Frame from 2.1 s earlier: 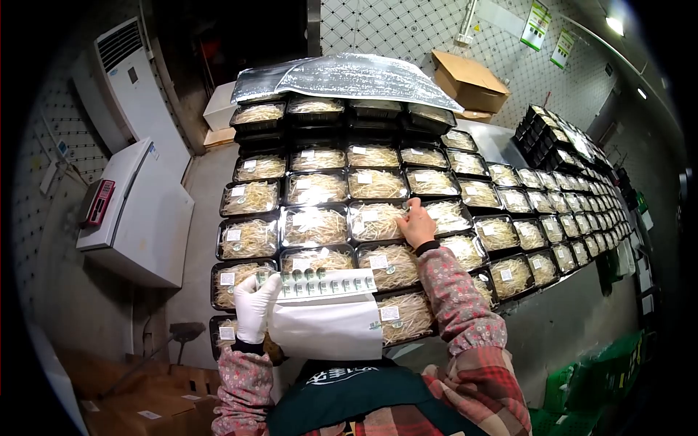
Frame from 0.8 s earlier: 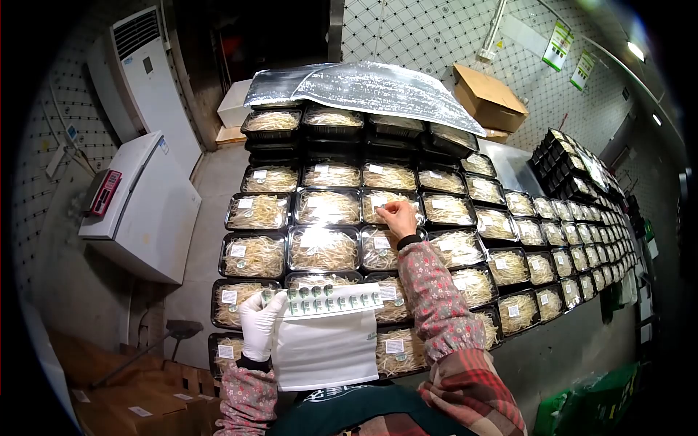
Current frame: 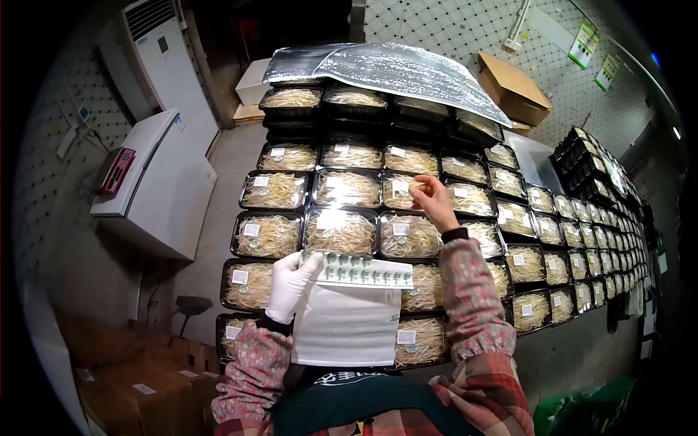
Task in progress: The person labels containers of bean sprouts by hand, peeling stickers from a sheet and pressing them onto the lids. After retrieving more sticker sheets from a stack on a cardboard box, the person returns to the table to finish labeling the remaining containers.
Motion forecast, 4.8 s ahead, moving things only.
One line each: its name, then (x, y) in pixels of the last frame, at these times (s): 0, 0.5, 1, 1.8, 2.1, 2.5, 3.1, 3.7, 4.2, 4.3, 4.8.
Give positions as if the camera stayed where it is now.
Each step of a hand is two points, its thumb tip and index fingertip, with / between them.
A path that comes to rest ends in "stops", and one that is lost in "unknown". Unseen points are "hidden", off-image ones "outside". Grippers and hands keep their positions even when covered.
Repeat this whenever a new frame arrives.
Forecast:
white sticker backing sheet: (347, 311) (364, 298) (360, 296) (393, 293) (408, 299) (415, 304) (420, 311) (440, 329) (438, 345) (441, 346) (425, 372)
left hand: (315, 253)/(319, 260) (327, 242)/(322, 260) (314, 243)/(312, 261) (381, 247)/(379, 246) (403, 248)/(402, 250) (391, 244)/(385, 262) (403, 263)/(400, 270) (438, 301)/(431, 298) (433, 320)/(432, 315) (433, 324)/(432, 318) (412, 347)/(412, 338)
right hand: (410, 191)/(412, 183) (402, 185)/(400, 184) (414, 158)/(428, 150) (463, 162)/(466, 161) (419, 248)/(417, 237) (466, 197)/(472, 193) (473, 242)/(478, 247) (449, 287)/(447, 278) (489, 281)/(491, 278) (482, 288)/(491, 277) (499, 336)/(502, 338)

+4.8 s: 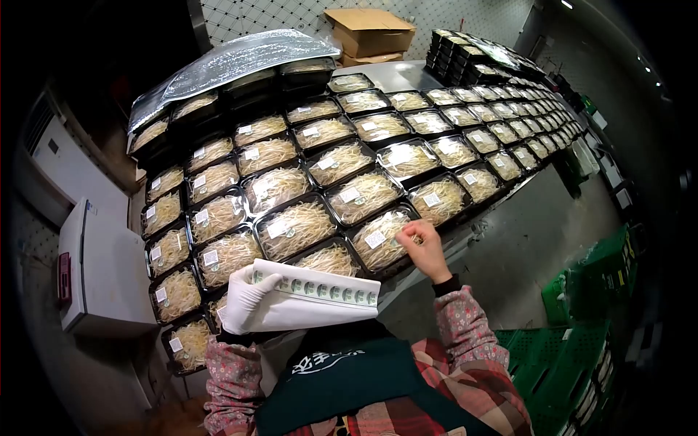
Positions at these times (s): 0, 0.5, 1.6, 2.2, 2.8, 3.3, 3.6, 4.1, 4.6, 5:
white sticker backing sheet: (313, 299) (319, 351) (407, 299) (393, 261) (405, 270) (402, 267) (396, 269) (388, 255) (375, 236) (351, 240)
left hand: (278, 276)/(280, 269) (301, 320)/(301, 312) (394, 269)/(385, 275) (362, 242)/(361, 242) (367, 243)/(364, 242) (355, 241)/(354, 240) (359, 233)/(357, 234) (343, 228)/(342, 230) (326, 222)/(326, 224) (302, 207)/(300, 208)
right hand: (400, 235)/(406, 236) (406, 235)/(413, 227) (437, 206)/(437, 209) (445, 203)/(445, 192) (435, 225)/(431, 224) (442, 218)/(427, 203) (434, 234)/(430, 228) (407, 162)/(409, 150) (378, 128)/(383, 128) (367, 123)/(366, 120)

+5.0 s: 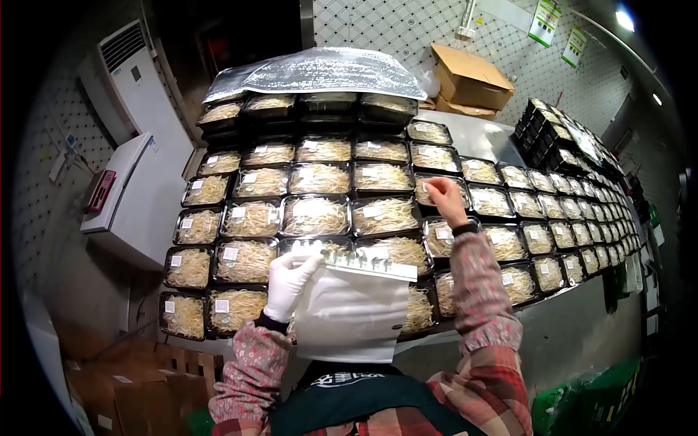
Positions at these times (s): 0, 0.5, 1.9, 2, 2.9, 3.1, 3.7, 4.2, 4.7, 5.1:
white sticker backing sheet: (351, 306) (380, 285) (427, 233) (438, 233) (442, 252) (449, 259) (463, 264) (468, 272) (424, 296) (349, 301)
left hand: (318, 258)/(318, 257) (341, 228)/(341, 230) (400, 193)/(398, 194) (410, 194)/(408, 195) (412, 210)/(410, 213) (425, 216)/(424, 219) (453, 221)/(452, 227) (449, 221)/(447, 239) (373, 260)/(386, 270) (271, 341)/(229, 322)
right hand: (425, 187)/(425, 183) (424, 186)/(423, 185) (437, 163)/(427, 162) (449, 190)/(439, 185) (490, 172)/(499, 169) (493, 194)/(495, 199) (488, 213)/(483, 210) (513, 236)/(513, 233) (524, 254)/(527, 253) (512, 285)/(517, 288)

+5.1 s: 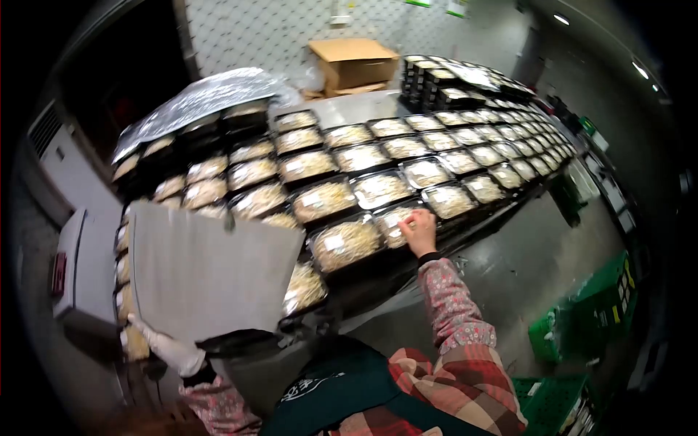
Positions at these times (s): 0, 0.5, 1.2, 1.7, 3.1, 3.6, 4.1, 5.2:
white sticker backing sheet: (213, 272) (194, 401) (216, 413) outside outside outside outside outside
left hand: (157, 312)/(133, 306) outside/(163, 427) (231, 413)/(226, 412) outside unknown
right hand: (401, 223)/(408, 224) (298, 330)/(294, 324) (205, 395)/(202, 398) outside outside outside outside unknown

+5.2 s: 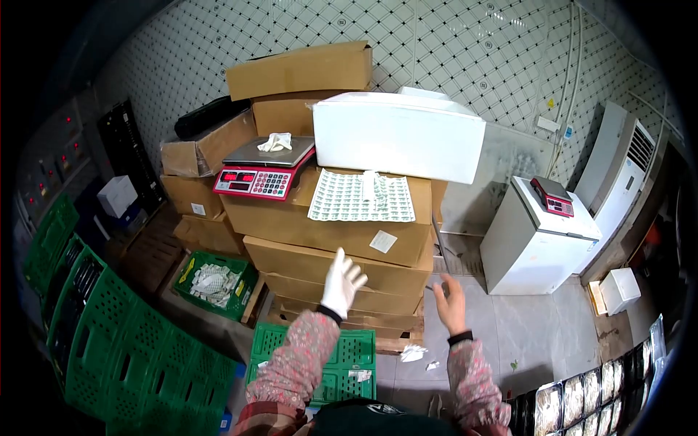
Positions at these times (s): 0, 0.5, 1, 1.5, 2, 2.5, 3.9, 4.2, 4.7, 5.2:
stack of green-printed sticker sheets: (362, 197) (353, 202) (373, 234) (513, 356) hidden hidden hidden hidden hidden hidden
left hand: (338, 252)/(340, 259) (345, 223)/(347, 223) (365, 267)/(369, 257) (481, 402)/(493, 388) unknown
right hand: (436, 286)/(443, 276) (358, 196)/(374, 179) (370, 255)/(374, 237) (504, 404)/(528, 387) unknown

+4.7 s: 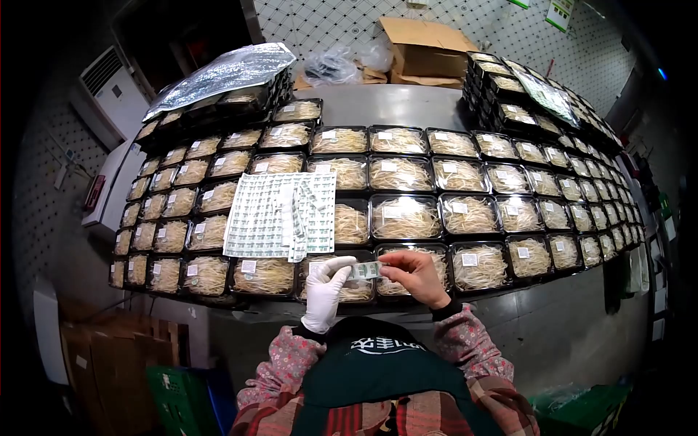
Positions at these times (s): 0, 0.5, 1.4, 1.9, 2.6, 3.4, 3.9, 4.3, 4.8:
left hand: (349, 269)/(351, 259) (341, 275)/(343, 264) (353, 266)/(356, 261) (361, 270)/(364, 269) (350, 266)/(353, 255) (350, 278)/(355, 264) (354, 285)/(358, 271) (354, 286)/(357, 278) (358, 282)/(361, 279)
right hand: (385, 271)/(380, 262) (375, 270)/(372, 259) (369, 265)/(371, 257) (373, 277)/(376, 273) (385, 274)/(381, 264) (384, 277)/(385, 269) (386, 283)/(386, 276) stops

